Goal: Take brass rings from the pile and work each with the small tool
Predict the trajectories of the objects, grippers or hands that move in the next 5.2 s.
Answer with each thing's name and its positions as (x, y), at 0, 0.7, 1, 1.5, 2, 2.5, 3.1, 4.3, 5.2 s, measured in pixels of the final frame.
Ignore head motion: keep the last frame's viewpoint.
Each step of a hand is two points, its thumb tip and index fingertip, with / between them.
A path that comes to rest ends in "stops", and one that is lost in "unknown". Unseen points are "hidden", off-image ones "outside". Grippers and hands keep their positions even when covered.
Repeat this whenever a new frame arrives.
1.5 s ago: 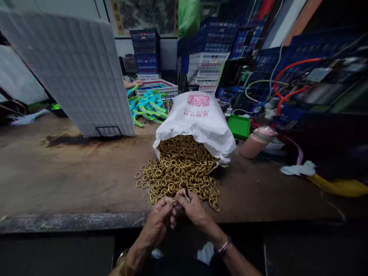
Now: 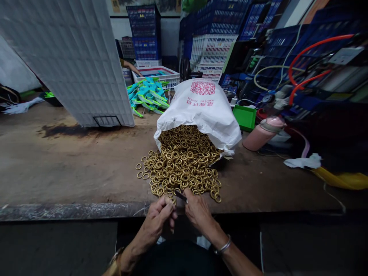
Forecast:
small dark blade tool: (181, 196) (175, 194) (178, 194) (184, 196) (187, 200) (182, 198) (173, 202) (187, 197) (180, 207)
brass ring: (171, 202) (157, 216) (164, 216) hidden hidden hidden hidden hidden hidden
brass ring: hidden hidden hidden (174, 199) (175, 200) (172, 210) (149, 220) hidden hidden
left hand: (173, 204)/(173, 212) (157, 201)/(159, 211) (169, 201)/(170, 202) (173, 202)/(174, 208) (172, 201)/(173, 207) (171, 208)/(171, 215) (152, 203)/(155, 204) (175, 206)/(176, 209) (175, 204)/(174, 210)
right hand: (191, 206)/(185, 199) (181, 198)/(179, 190) (181, 197)/(180, 193) (176, 197)/(178, 203) (180, 198)/(179, 202) (191, 205)/(184, 200) (181, 207)/(175, 194) (176, 201)/(180, 208) (185, 213)/(178, 209)

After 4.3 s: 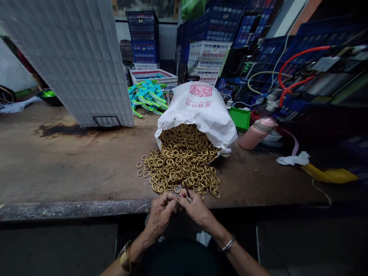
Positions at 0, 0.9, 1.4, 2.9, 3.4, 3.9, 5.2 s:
small dark blade tool: (187, 192) (181, 203) (179, 195) (187, 190) (181, 198) (196, 192) (191, 189)
brass ring: (177, 198) (175, 199) (168, 209) hidden hidden hidden hidden
bunch of brass rings: hidden hidden (159, 225) hidden hidden (164, 216) hidden
left hand: (177, 200)/(178, 204) (177, 198)/(176, 204) (167, 203)/(173, 215) (176, 196)/(175, 206) (172, 194)/(171, 201) (172, 198)/(172, 204) (183, 191)/(181, 196)
right hand: (177, 196)/(181, 203) (186, 208)/(179, 205) (187, 201)/(181, 194) (178, 191)/(181, 196) (183, 202)/(178, 200) (205, 199)/(197, 190) (181, 190)/(180, 193)

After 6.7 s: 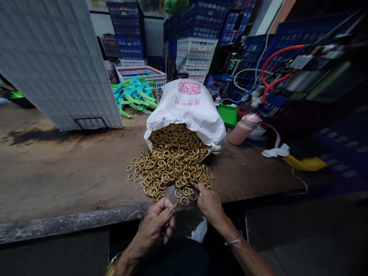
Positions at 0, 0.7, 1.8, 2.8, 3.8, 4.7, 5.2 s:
small dark blade tool: (195, 189) (187, 188) (191, 184) (182, 199) (186, 198) (189, 204) (190, 209)
bunch of brass rings: hidden (162, 218) hidden hidden (162, 227) (166, 218) (169, 227)
left hand: (173, 204)/(170, 211) (166, 199)/(168, 204) (176, 193)/(174, 197) (174, 198)/(173, 203) (167, 206)/(169, 212) (179, 213)/(178, 221) (182, 215)/(179, 220)
right hand: (201, 196)/(195, 191) (191, 193)/(190, 189) (178, 190)/(177, 190) (183, 202)/(177, 202) (190, 203)/(187, 199) (181, 207)/(184, 214) (187, 212)/(184, 214)

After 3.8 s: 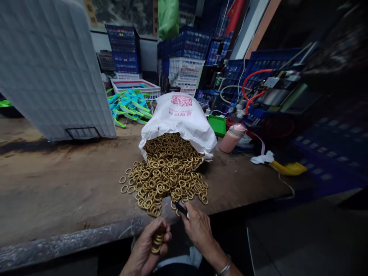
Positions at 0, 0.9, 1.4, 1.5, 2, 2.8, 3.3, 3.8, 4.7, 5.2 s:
small dark blade tool: (182, 209) (184, 215) (186, 221) (181, 228) (192, 214) (193, 207) (190, 208) (189, 212) (184, 212) (176, 200)
brass ring: hidden (175, 223) (178, 226) (176, 227) (181, 232) hidden hidden hidden hidden hidden
brass ring: hidden hidden hidden hidden hidden (181, 216) (177, 219) (177, 222) (175, 242) hidden
bunch of brass rings: (157, 242) (161, 232) (165, 242) (166, 244) (170, 256) (164, 225) (163, 229) (164, 240) (166, 263) hidden
left hand: (162, 219)/(164, 225) (175, 225)/(174, 235) (178, 227)/(175, 233) (177, 226)/(175, 232) (178, 231)/(177, 239) (177, 219)/(175, 218) (175, 222)/(177, 226) (176, 223)/(175, 229) (177, 240)/(176, 247) unknown
right hand: (185, 214)/(183, 210) (177, 219)/(180, 226) (183, 223)/(180, 227) (187, 233)/(179, 229) (201, 220)/(194, 212) (183, 213)/(184, 214) (180, 212)/(180, 222) (182, 213)/(180, 223) (194, 217)/(185, 206) (185, 201)/(177, 190)

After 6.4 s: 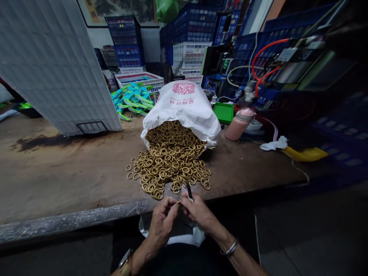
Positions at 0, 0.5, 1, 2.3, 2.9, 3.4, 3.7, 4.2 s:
small dark blade tool: (190, 192) (188, 194) (178, 207) (177, 190) (182, 194) (181, 197) (176, 202) (177, 191)
brass ring: (179, 202) (178, 204) (171, 203) hidden hidden hidden hidden hidden
brass ring: hidden hidden hidden hidden (172, 193) (172, 197) (167, 198) (167, 206)
left hand: (179, 203)/(178, 211) (176, 204)/(176, 211) (174, 202)/(171, 209) (172, 189)/(173, 191) (172, 195)/(172, 203) (171, 196)/(171, 204) (171, 198)/(171, 206) (168, 200)/(170, 208)
right hand: (180, 196)/(184, 204) (181, 196)/(181, 204) (189, 215)/(180, 207) (187, 192)/(180, 187) (174, 189)/(175, 197) (180, 196)/(176, 198) (186, 208)/(177, 202) (182, 195)/(181, 190)

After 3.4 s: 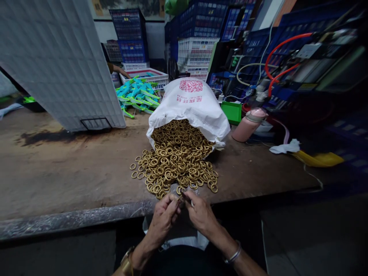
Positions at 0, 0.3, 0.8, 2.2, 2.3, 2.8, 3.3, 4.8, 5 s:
small dark blade tool: (187, 199) (181, 204) (183, 192) (184, 188) (187, 193) (189, 193) (181, 202) (180, 196) (181, 196)
brass ring: (179, 199) (174, 201) (174, 209) hidden hidden hidden hidden hidden hidden
brass ring: hidden hidden hidden (179, 190) (177, 194) (178, 198) (175, 201) hidden hidden
bunch of brass rings: hidden hidden (168, 225) hidden hidden hidden hidden (165, 217) (164, 219)
left hand: (178, 199)/(178, 207) (179, 201)/(178, 209) (175, 203)/(177, 211) (172, 194)/(170, 190) (174, 193)/(173, 192) (178, 199)/(179, 208) (177, 197)/(175, 207) (169, 200)/(170, 203) (170, 201)/(169, 203)
right hand: (187, 199)/(182, 200) (193, 211)/(183, 204) (187, 196)/(187, 191) (183, 190)/(179, 191) (182, 191)/(180, 197) (180, 192)/(183, 202) (189, 206)/(181, 202) (191, 199)/(184, 194) (192, 198)/(186, 194)

